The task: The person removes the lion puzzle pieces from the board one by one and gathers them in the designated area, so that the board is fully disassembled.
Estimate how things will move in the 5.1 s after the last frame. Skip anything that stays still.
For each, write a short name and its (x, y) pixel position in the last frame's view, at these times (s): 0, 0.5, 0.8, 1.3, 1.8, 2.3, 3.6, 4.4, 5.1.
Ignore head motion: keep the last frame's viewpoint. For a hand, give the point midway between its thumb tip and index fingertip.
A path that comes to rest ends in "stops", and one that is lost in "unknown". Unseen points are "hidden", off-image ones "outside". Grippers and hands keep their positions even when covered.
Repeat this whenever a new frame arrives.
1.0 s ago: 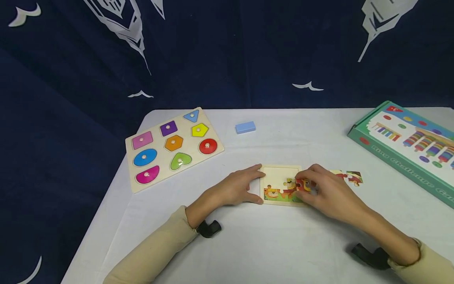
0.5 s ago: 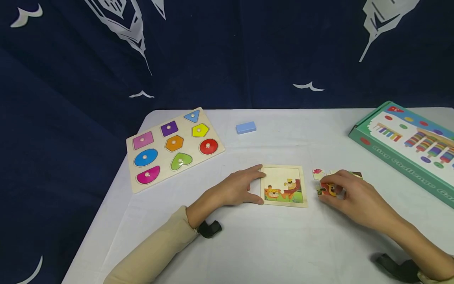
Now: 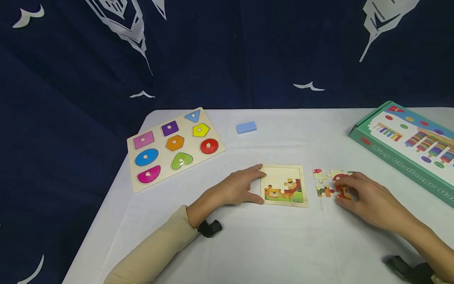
right hand: (339, 194) (339, 195) (340, 194) (336, 191) (300, 186) (294, 187) (293, 187) (294, 182) (295, 187)

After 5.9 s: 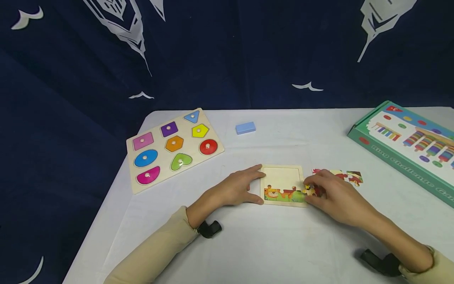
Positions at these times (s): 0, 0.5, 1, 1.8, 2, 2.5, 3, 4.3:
red mane edge puzzle piece: (311, 190) (335, 191) (351, 191) (359, 193) stops
right hand: (309, 193) (332, 195) (348, 193) (358, 196) (358, 196) (350, 192) (307, 193) (274, 195)

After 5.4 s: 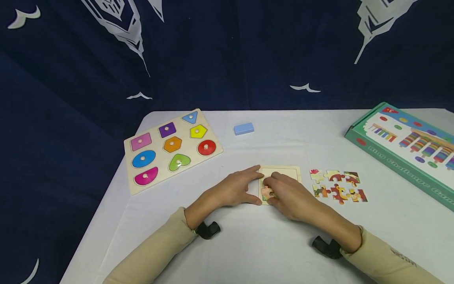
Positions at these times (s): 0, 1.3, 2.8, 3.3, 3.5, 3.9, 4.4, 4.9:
lion cub corner puzzle piece: (269, 192) (278, 195) (326, 212) (324, 213) (324, 213) (325, 213) (324, 210) hidden
right hand: (272, 195) (278, 197) (326, 214) (324, 215) (325, 215) (325, 214) (317, 210) (290, 204)

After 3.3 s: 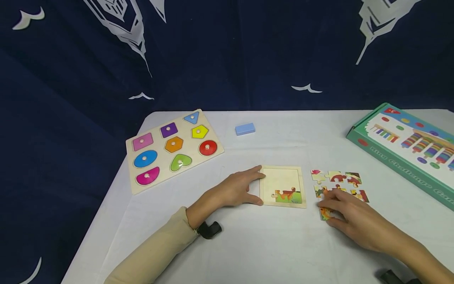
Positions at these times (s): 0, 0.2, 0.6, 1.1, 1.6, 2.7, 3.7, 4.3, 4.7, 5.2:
right hand: (326, 215) (326, 215) (326, 214) (319, 210) (291, 204) (284, 200) (284, 200) (285, 201) (284, 197) (290, 199)

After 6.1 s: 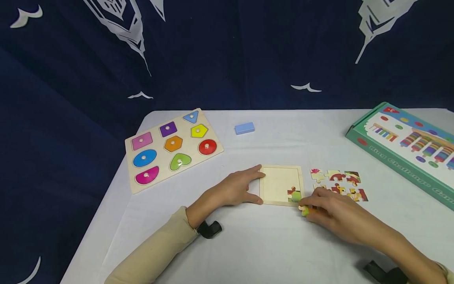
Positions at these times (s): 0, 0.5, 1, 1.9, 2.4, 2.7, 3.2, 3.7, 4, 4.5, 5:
lion body and grass puzzle piece: (306, 210) (320, 208) (332, 208) (341, 210) (347, 212) stops
right hand: (307, 213) (318, 214) (327, 212) (338, 216) (341, 215) (339, 216) (343, 216) (346, 217) (338, 213) (301, 199) (293, 196)

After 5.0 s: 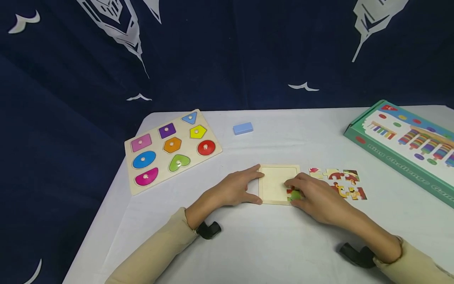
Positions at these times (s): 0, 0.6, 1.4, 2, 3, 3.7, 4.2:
green bush corner puzzle piece: (294, 194) (294, 195) (295, 194) (297, 192) (321, 204) (361, 210) (370, 211)
right hand: (291, 196) (291, 199) (292, 199) (291, 193) (315, 208) (354, 214) (364, 214)

